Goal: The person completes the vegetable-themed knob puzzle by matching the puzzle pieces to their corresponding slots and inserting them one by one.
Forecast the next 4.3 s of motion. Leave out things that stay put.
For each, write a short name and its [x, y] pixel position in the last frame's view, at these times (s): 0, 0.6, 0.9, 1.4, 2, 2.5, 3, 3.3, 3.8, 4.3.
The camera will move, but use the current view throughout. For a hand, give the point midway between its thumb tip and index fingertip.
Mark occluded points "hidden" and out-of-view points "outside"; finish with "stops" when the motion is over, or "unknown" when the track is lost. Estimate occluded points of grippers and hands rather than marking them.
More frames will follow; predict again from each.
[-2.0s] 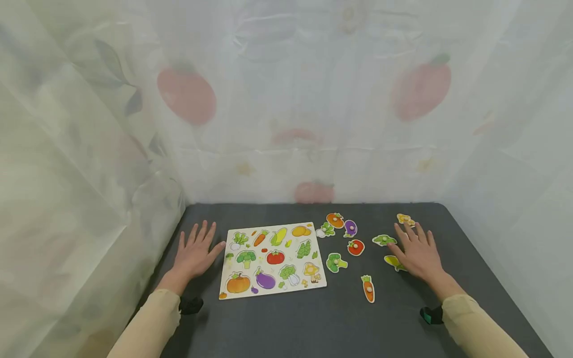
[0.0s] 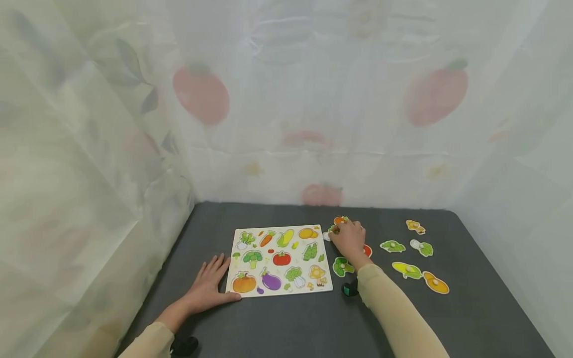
white radish puzzle piece: [331, 233] [332, 233] [332, 233] [332, 233] [290, 227] [261, 236] [247, 239] stops
right hand: [326, 233] [327, 233] [327, 233] [328, 232] [285, 229] [254, 236] [242, 240] [239, 240] stops

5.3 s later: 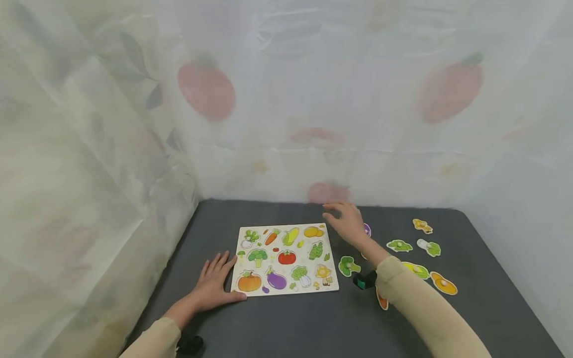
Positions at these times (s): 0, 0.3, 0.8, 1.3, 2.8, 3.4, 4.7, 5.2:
orange carrot puzzle piece: [382, 299] [382, 299] [382, 299] [381, 294] [380, 294] [335, 248] [282, 231] [275, 234]
right hand: [317, 211] [361, 222] [372, 275] [374, 297] [375, 297] [330, 252] [274, 232] [273, 231]

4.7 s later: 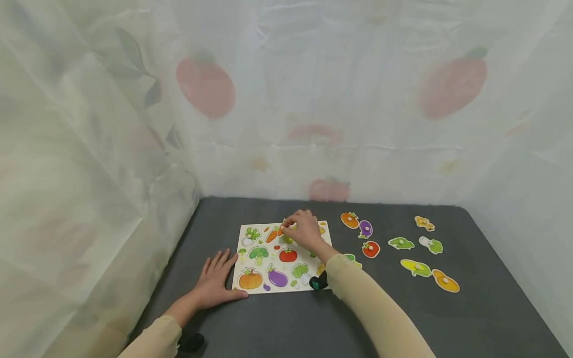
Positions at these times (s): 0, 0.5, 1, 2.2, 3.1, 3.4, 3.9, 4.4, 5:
orange carrot puzzle piece: [283, 229] [276, 232] [273, 234] stops
right hand: [275, 230] [274, 229] [268, 232] [266, 236] [279, 222] [296, 223] [329, 229] [356, 243] [402, 262]

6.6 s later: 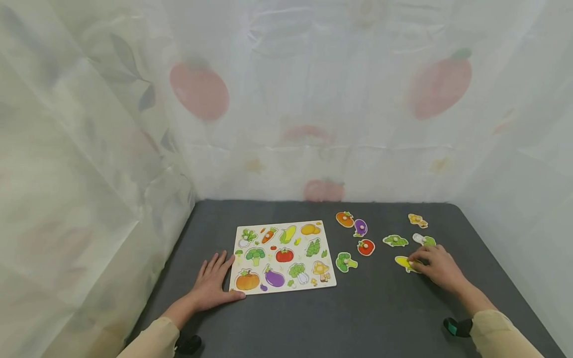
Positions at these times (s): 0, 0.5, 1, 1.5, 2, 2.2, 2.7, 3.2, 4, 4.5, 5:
yellow corn puzzle piece: [408, 264] [405, 263] [404, 263] [405, 263] [389, 253] [370, 245] [325, 234] [302, 236] [291, 234] stops
right hand: [405, 266] [401, 267] [400, 268] [400, 267] [384, 256] [367, 248] [320, 237] [297, 237] [287, 231] [282, 234] [281, 234]

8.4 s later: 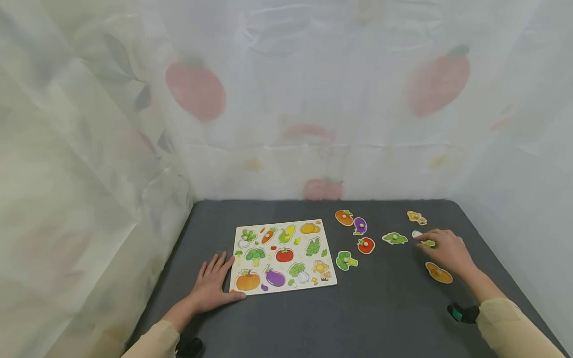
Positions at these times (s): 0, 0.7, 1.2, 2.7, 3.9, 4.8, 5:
golden potato puzzle piece: [439, 272] [438, 273] [438, 273] [431, 268] [360, 230] [321, 223] [319, 224]
right hand: [412, 246] [432, 276] [435, 277] [425, 271] [356, 231] [317, 224] [313, 224]

